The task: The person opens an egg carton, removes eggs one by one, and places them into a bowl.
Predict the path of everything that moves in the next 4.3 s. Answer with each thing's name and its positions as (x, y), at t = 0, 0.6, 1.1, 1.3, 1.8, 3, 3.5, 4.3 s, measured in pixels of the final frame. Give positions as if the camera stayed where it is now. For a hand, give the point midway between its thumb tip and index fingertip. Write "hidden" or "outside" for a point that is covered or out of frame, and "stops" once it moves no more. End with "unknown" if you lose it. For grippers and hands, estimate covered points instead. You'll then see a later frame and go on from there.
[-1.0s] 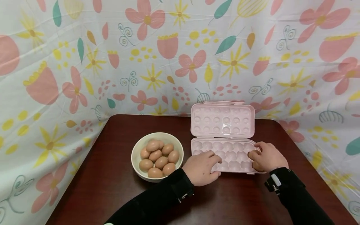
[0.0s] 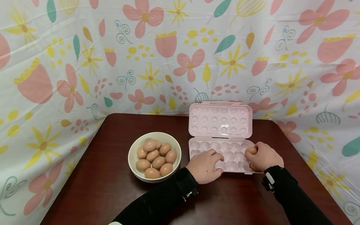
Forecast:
brown egg: (251, 152) (240, 150) (214, 153) (207, 153) (192, 152) (151, 155) (152, 153) (152, 157)
left hand: (228, 165) (224, 164) (217, 156) (212, 154) (197, 151) (161, 153) (166, 152) (206, 154)
right hand: (258, 153) (245, 149) (218, 152) (210, 152) (193, 151) (181, 154) (188, 154) (248, 137)

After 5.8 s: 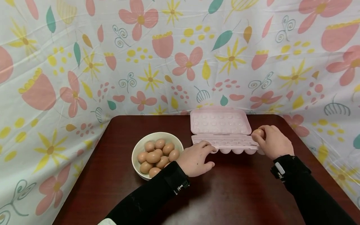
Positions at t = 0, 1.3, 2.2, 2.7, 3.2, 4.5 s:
brown egg: (258, 134) (194, 152) (166, 147) (165, 150) stops
left hand: (220, 157) (200, 153) (172, 149) (175, 149) (207, 147) (213, 179)
right hand: (261, 135) (196, 152) (190, 155) (194, 157) (210, 154) (238, 111)

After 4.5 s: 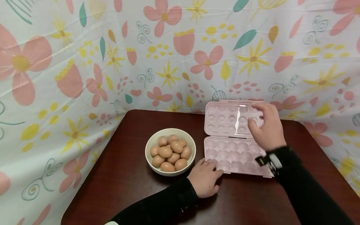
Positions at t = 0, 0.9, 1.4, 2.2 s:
pink plastic egg carton: (236, 139) (244, 142) (244, 153) (243, 153)
left hand: (226, 180) (223, 180) (221, 179) (227, 163)
right hand: (258, 113) (245, 115) (251, 163) (248, 165)

